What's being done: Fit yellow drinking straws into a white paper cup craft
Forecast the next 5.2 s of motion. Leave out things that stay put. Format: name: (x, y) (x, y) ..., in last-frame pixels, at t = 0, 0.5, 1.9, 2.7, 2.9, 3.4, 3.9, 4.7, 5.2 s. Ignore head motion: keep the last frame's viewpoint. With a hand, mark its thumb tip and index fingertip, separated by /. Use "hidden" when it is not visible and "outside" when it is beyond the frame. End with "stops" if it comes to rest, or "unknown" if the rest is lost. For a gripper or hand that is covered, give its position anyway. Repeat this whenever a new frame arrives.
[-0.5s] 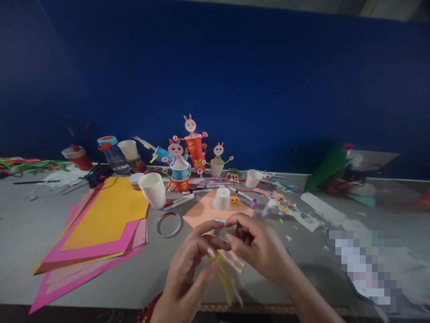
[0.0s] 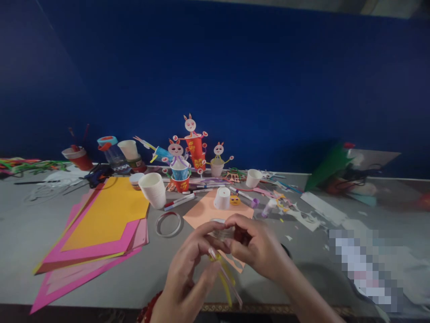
bundle of yellow and pink straws: (226, 278) (223, 276) (207, 254) (221, 262) (217, 266) (215, 262) (208, 258) (209, 255) (210, 255)
small white paper cup with holes: (222, 198) (222, 198) (222, 198) (222, 198) (222, 198) (222, 198) (228, 185) (239, 177) (239, 177)
clear tape roll: (222, 229) (224, 235) (285, 218) (287, 223) stops
purple glue cap: (254, 204) (254, 204) (254, 204) (254, 204) (254, 204) (254, 204) hidden hidden (280, 187)
peach paper sheet with cutouts: (215, 215) (215, 215) (215, 215) (215, 215) (215, 215) (215, 215) (230, 213) stops
left hand: (213, 261)/(217, 264) (210, 251)/(212, 256) (193, 228)/(192, 226) (208, 234)/(205, 231) (208, 235)/(205, 231) (209, 235)/(207, 229) (205, 232)/(205, 229) (210, 231)/(210, 226) (208, 233)/(206, 229)
right hand: (228, 245)/(222, 237) (229, 243)/(225, 237) (281, 223)/(283, 221) (248, 220)/(243, 210) (252, 207)/(245, 194) (211, 246)/(216, 250) (234, 189)/(235, 193) (279, 213)/(275, 209) (280, 191)/(275, 184)

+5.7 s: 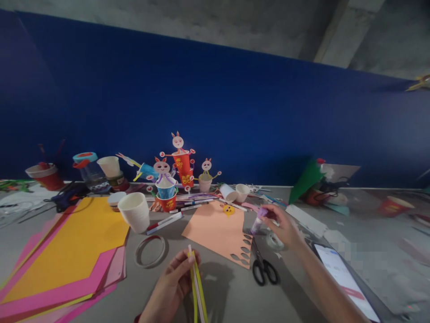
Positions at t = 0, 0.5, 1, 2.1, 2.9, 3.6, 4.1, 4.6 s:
bundle of yellow and pink straws: (198, 287) (198, 287) (198, 288) (195, 293) (194, 298) (197, 293) (192, 293) (172, 277)
small white paper cup with holes: (228, 193) (228, 193) (228, 193) (228, 193) (228, 193) (226, 193) (214, 210) (197, 244)
left hand: (196, 258)/(195, 254) (197, 257)/(196, 254) (196, 258)/(195, 254) (194, 257)/(196, 254) (194, 260)/(195, 256) (193, 259)/(195, 257) (187, 254)/(186, 250) (169, 236)/(166, 232)
right hand: (262, 216)/(261, 209) (261, 219)/(261, 210) (263, 221)/(260, 209) (259, 223)/(262, 207) (259, 223)/(258, 208) (231, 209)/(230, 203) (219, 224)/(211, 221) (203, 263)/(192, 242)

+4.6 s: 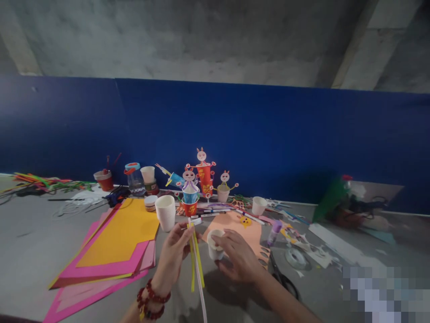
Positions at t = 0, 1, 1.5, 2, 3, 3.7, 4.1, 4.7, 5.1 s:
bundle of yellow and pink straws: (197, 263) (229, 243) (250, 228) (289, 220) (260, 234) (249, 235) (251, 239) (249, 250) (249, 250)
small white paper cup with holes: (216, 244) (225, 247) (225, 247) (243, 249) (232, 249) (228, 247) (229, 249) stops
left hand: (196, 228)/(192, 227) (230, 236)/(231, 228) (232, 226)/(230, 216) (247, 258)/(244, 248) (233, 262)/(230, 238) (235, 265)/(231, 237) (238, 270)/(230, 239) stops
right hand: (222, 260)/(213, 239) (230, 242)/(234, 248) (246, 226)/(247, 229) (285, 216)/(280, 222) (245, 240)/(245, 242) (238, 240)/(242, 248) (236, 239)/(235, 241) (233, 245)/(232, 245) (232, 246)/(231, 247)

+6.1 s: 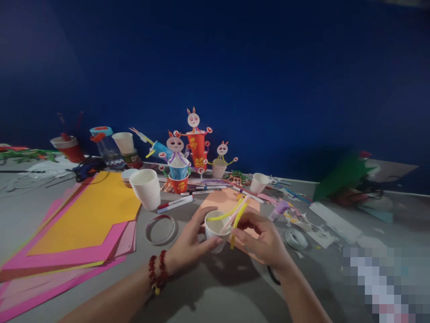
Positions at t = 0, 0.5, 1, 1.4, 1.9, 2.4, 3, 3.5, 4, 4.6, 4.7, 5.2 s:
bundle of yellow and pink straws: (234, 216) (239, 219) (243, 223) (239, 221) (235, 219) (234, 220) (229, 225) (225, 231) (214, 260) (218, 269) (221, 270) (234, 281)
small white paper cup with holes: (217, 228) (221, 231) (223, 233) (223, 235) (223, 235) (226, 237) (225, 239) (221, 236) (215, 230) (217, 235) (218, 235) (221, 237)
black-handled scissors: (274, 274) (274, 274) (274, 274) (274, 274) (274, 274) (274, 274) (274, 274) (274, 274) (277, 263) (307, 279) (304, 281) (281, 279)
left hand: (221, 239)/(219, 212) (226, 249)/(222, 214) (228, 253)/(225, 216) (229, 255)/(226, 217) (230, 258)/(227, 217) (225, 254)/(228, 222) (227, 256)/(231, 231) (223, 250)/(229, 223) (214, 243)/(219, 222) (217, 248)/(220, 227) (218, 247)/(222, 228) (214, 244)/(225, 232)
right hand: (233, 229)/(234, 229) (236, 227)/(234, 234) (228, 230)/(226, 228) (229, 229)/(226, 226) (226, 236)/(224, 227) (237, 237)/(242, 240) (230, 244)/(231, 238) (230, 246)/(227, 241) (273, 260)/(280, 265) (303, 278)/(303, 275) (297, 287)/(300, 281) (284, 297)/(299, 303)

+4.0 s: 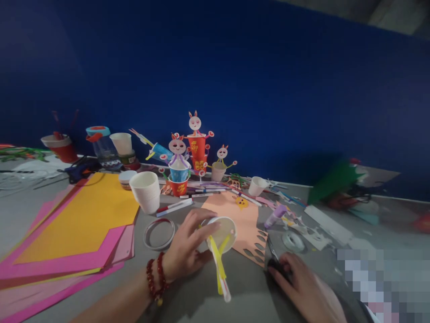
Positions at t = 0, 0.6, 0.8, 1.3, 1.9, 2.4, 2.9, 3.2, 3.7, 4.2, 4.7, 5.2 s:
bundle of yellow and pink straws: (220, 265) (224, 274) (227, 274) (239, 285) (248, 290) (247, 287) (247, 293) (246, 290) (239, 274) (248, 275) (254, 292) (240, 229)
small white paper cup with holes: (220, 234) (222, 239) (223, 239) (225, 241) (227, 243) (226, 240) (225, 242) (225, 242) (221, 236) (227, 241) (231, 246) (217, 242)
black-handled scissors: (277, 266) (306, 281) (304, 283) (284, 282) (274, 279) (269, 276) (273, 280) (273, 279) (285, 276) (266, 267) (267, 272) (269, 280)
left hand: (219, 247)/(224, 226) (221, 252)/(226, 231) (223, 251)/(227, 233) (217, 248)/(230, 236) (219, 256)/(230, 243) (218, 250)/(227, 244) (218, 252)/(227, 246) (220, 256)/(227, 246) (219, 249)/(222, 232) (220, 247)/(229, 231) (217, 249)/(232, 238) (226, 260)/(224, 224)
right hand: (273, 263)/(280, 267) (303, 280)/(302, 277) (298, 289)/(300, 283) (287, 300)/(301, 304) (271, 272)/(269, 298) (264, 271)/(265, 293) (266, 274)/(269, 299) (266, 275)/(270, 296) (276, 278)/(286, 297) (282, 278)/(275, 264) (250, 262)/(246, 269) (228, 243)/(229, 246)

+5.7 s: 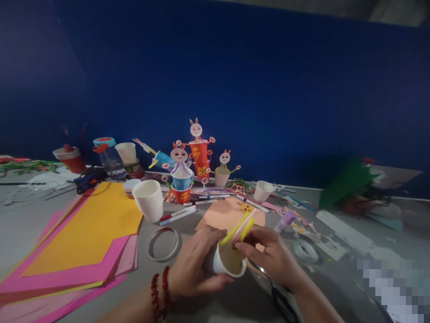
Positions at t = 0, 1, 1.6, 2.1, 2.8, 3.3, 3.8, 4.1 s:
bundle of yellow and pink straws: (240, 231) (248, 234) (245, 240) (243, 232) (243, 229) (241, 227) (232, 224) (231, 221)
small white paper cup with holes: (227, 258) (228, 259) (223, 258) (227, 254) (228, 254) (226, 250) (223, 247) (224, 244)
left hand: (232, 282)/(228, 237) (234, 279)/(233, 238) (230, 274)/(229, 238) (235, 277)/(226, 227) (226, 253)/(219, 215) (226, 247)/(215, 213) (224, 243)/(221, 223) (214, 230)/(219, 221)
right hand: (235, 243)/(237, 250) (238, 252)/(235, 253) (232, 256)/(232, 257) (241, 231)/(235, 228) (242, 228)/(237, 221) (239, 225)/(236, 224) (236, 229)/(230, 224) (231, 241)/(228, 222)

